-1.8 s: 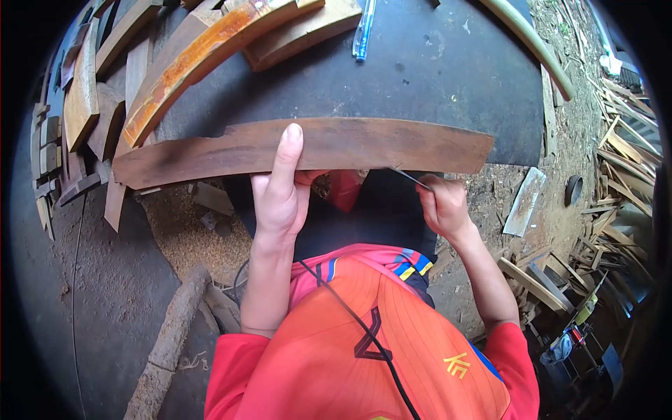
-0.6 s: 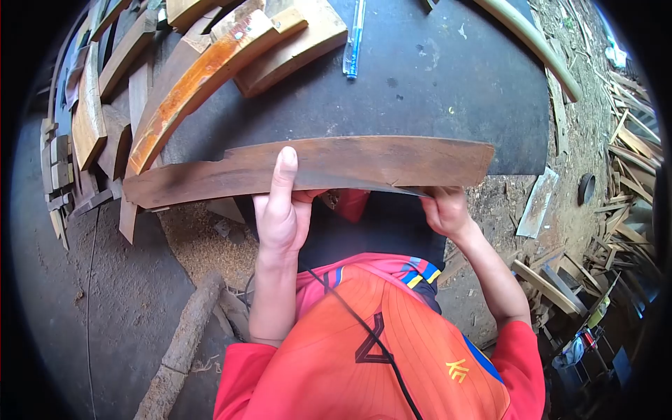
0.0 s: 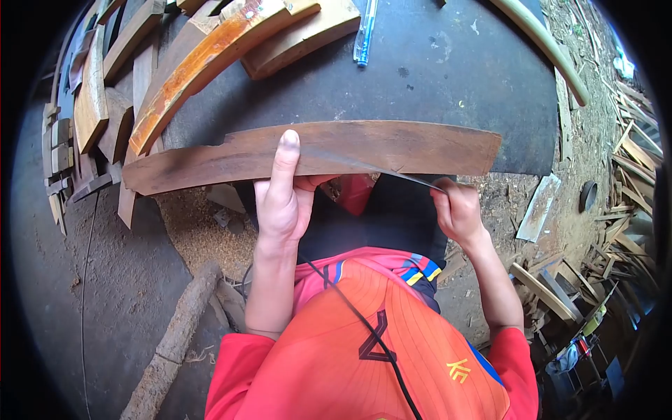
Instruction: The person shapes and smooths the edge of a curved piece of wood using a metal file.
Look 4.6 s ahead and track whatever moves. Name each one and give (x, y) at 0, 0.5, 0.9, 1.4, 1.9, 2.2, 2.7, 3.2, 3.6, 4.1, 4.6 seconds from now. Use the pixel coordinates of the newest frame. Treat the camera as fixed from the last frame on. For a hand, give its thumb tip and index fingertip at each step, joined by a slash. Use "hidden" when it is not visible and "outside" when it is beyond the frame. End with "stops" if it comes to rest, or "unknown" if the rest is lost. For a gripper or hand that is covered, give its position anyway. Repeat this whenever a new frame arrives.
thin curved brown wooden board: (315, 148) (308, 149) (311, 148) (306, 149) (316, 149) (311, 146) (308, 161) (306, 163) (300, 164) (297, 176) (290, 173)
hacksaw blade with wrapped grip: (373, 168) (380, 162) (336, 156) (353, 165) (373, 165) (359, 161) (346, 151) (353, 139) (357, 133) (361, 146) (364, 148)
left hand: (282, 137)/(303, 126) (284, 137)/(306, 126) (283, 135)/(304, 125) (283, 138)/(302, 126) (283, 139)/(304, 127) (282, 136)/(301, 121) (282, 150)/(304, 133) (349, 175)/(373, 178) (357, 172)/(391, 178) (357, 185)/(389, 193) (309, 158)/(311, 141)
right hand: (432, 193)/(431, 194) (422, 181)/(420, 184) (419, 179)/(418, 180) (425, 177)/(426, 180) (427, 195)/(431, 194) (430, 180)/(434, 181) (427, 193)/(428, 199) (422, 198)/(429, 204) (422, 197)/(426, 202) (419, 210)/(424, 216) (420, 207)/(424, 215)

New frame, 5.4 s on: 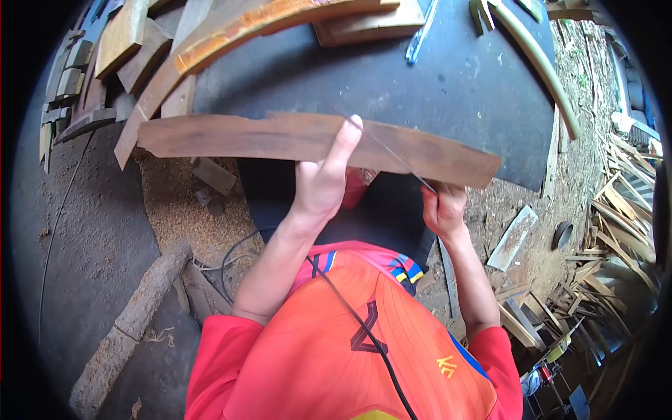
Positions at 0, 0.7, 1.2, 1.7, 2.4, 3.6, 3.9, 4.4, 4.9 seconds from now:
thin curved brown wooden board: (315, 138) (311, 136) (313, 136) (318, 136) (324, 137) (366, 146) (365, 145) (366, 146) (362, 141)
hacksaw blade with wrapped grip: (391, 152) (401, 147) (397, 125) (372, 122) (362, 123) (358, 165) (352, 180) (344, 174) (349, 167)
left hand: (350, 122)/(349, 116) (353, 127)/(351, 117) (353, 125)/(350, 116) (353, 126)/(353, 117) (352, 126)/(349, 113) (334, 120)/(343, 118) (332, 118)/(346, 117) stops
right hand: (425, 183)/(423, 181) (422, 179)/(415, 176) (421, 183)/(417, 184) (420, 183)/(413, 180) (423, 185)/(420, 189) (425, 205)/(426, 199) (418, 200)/(423, 188) (425, 203)/(428, 197) (425, 196)/(426, 190)

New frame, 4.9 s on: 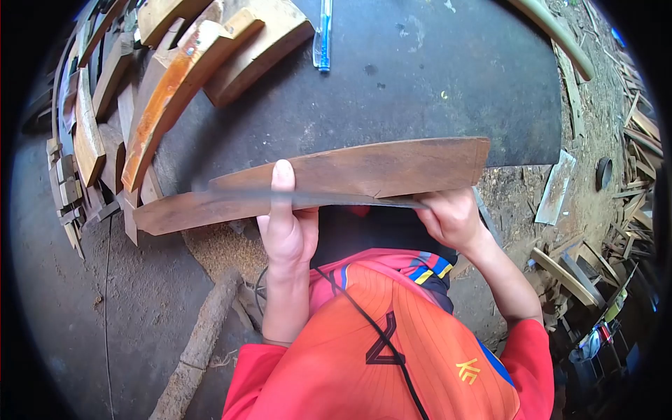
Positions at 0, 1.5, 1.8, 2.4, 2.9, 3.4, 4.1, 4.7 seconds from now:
thin curved brown wooden board: (314, 176) (272, 212) (280, 232) (250, 269) (284, 266) (332, 261) (313, 242) (296, 250)
hacksaw blade with wrapped grip: (320, 198) (388, 187) (506, 116) (372, 3) stops
left hand: (266, 167)/(286, 155) (283, 197)/(334, 201) (279, 221)/(341, 212) (211, 279)/(276, 231) (235, 279)/(314, 234) (328, 386)/(334, 340) (312, 263)/(312, 248) (274, 257)/(307, 234)
right hand: (418, 202)/(416, 194) (442, 270)/(433, 291) (508, 239)/(486, 219) (530, 181)/(535, 121) (423, 246)/(396, 234) (452, 225)/(419, 215) (442, 197)/(423, 180) (458, 146)/(478, 117)

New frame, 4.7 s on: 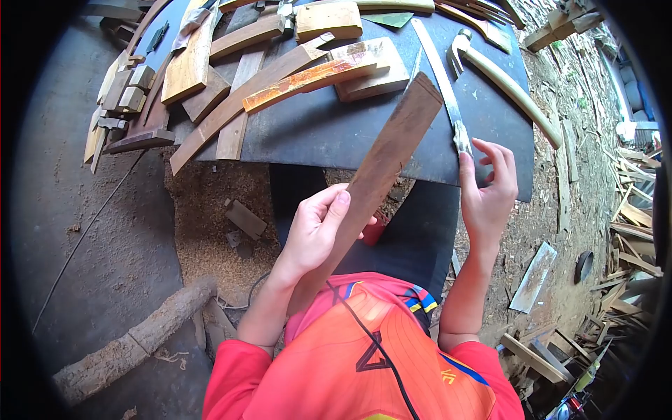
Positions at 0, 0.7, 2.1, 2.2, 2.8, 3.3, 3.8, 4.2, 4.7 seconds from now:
thin curved brown wooden board: (362, 197) (360, 203) (380, 189) (379, 190) (371, 200) (378, 206) (371, 212) (368, 218) (368, 229)
hacksaw blade with wrapped grip: (444, 84) (453, 92) (437, 128) (432, 128) (407, 133) (435, 148) (432, 160) (429, 160) (430, 192)
left hand: (350, 193)/(370, 193) (367, 221)/(362, 181) (386, 176)/(394, 194) (383, 179)/(391, 195) (383, 184)/(388, 198) (381, 189)/(390, 211) (382, 185)/(385, 217) (385, 192)/(386, 227) (388, 196)/(389, 229)
right hand: (467, 155)/(478, 142) (484, 161)/(488, 156) (426, 206)/(421, 200) (423, 205)/(419, 199) (415, 207)/(414, 194) (409, 212)/(413, 195) (397, 205)/(398, 190) (400, 210)/(399, 200) (399, 201)/(398, 192)

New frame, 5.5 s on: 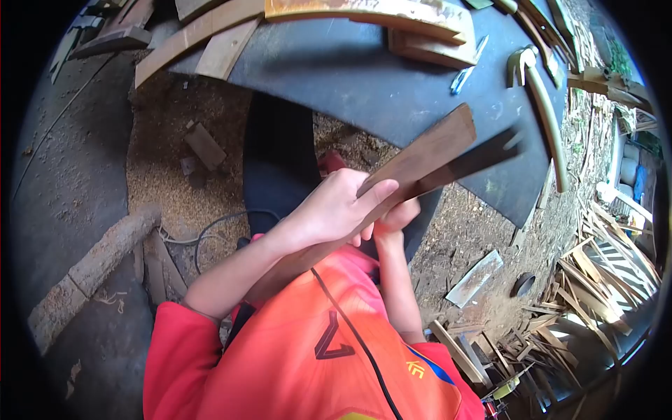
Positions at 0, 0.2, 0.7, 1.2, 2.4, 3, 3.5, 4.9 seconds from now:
thin curved brown wooden board: (365, 208) (363, 208) (365, 205) (366, 209) (371, 207) (374, 207) (375, 211) (378, 197)
hacksaw blade with wrapped grip: (457, 170) (460, 152) (444, 147) (453, 171) (432, 143) (449, 157) (455, 163) (431, 159)
left hand: (398, 185)/(382, 215) (396, 187)/(382, 215) (394, 182)/(386, 207) (397, 188)/(385, 213) (404, 193)/(394, 216) (403, 192)/(397, 215) (406, 199)/(395, 222) (405, 184)/(392, 207)
right hand: (379, 181)/(393, 173) (384, 193)/(392, 180) (400, 196)/(396, 195) (398, 199)/(398, 187) (423, 220)/(420, 224) (406, 215)/(401, 218) (401, 207)/(397, 207) (400, 209)/(395, 212)

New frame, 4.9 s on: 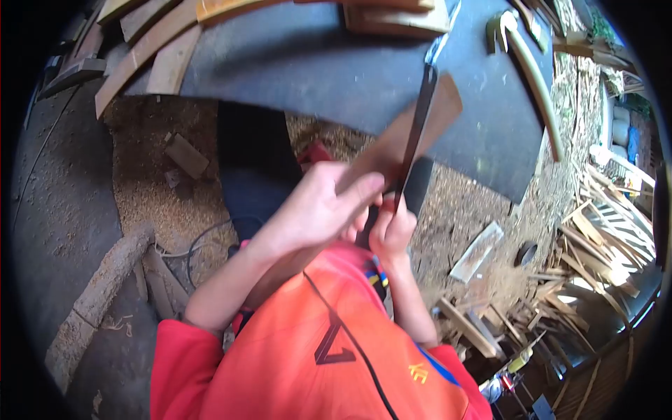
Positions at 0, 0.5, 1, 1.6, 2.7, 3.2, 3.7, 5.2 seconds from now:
thin curved brown wooden board: (355, 194) (355, 184) (360, 197) (343, 174) (375, 197) (345, 181) (342, 180) (354, 203)
hacksaw blade with wrapped grip: (414, 142) (410, 139) (409, 193) (470, 196) (529, 122) (415, 112) (384, 120) (414, 171)
left hand: (382, 177)/(373, 202) (379, 163)/(372, 189) (392, 183)/(383, 208) (360, 174)/(352, 202) (388, 200)/(378, 222) (367, 159)/(363, 189) (366, 155)/(362, 185) (380, 191)/(368, 211)
right hand: (385, 199)/(380, 204) (383, 198)/(379, 201) (386, 234)/(380, 244) (398, 232)/(393, 245) (418, 175)/(423, 173) (393, 205)/(383, 202) (382, 197)/(374, 195) (381, 200)/(378, 204)

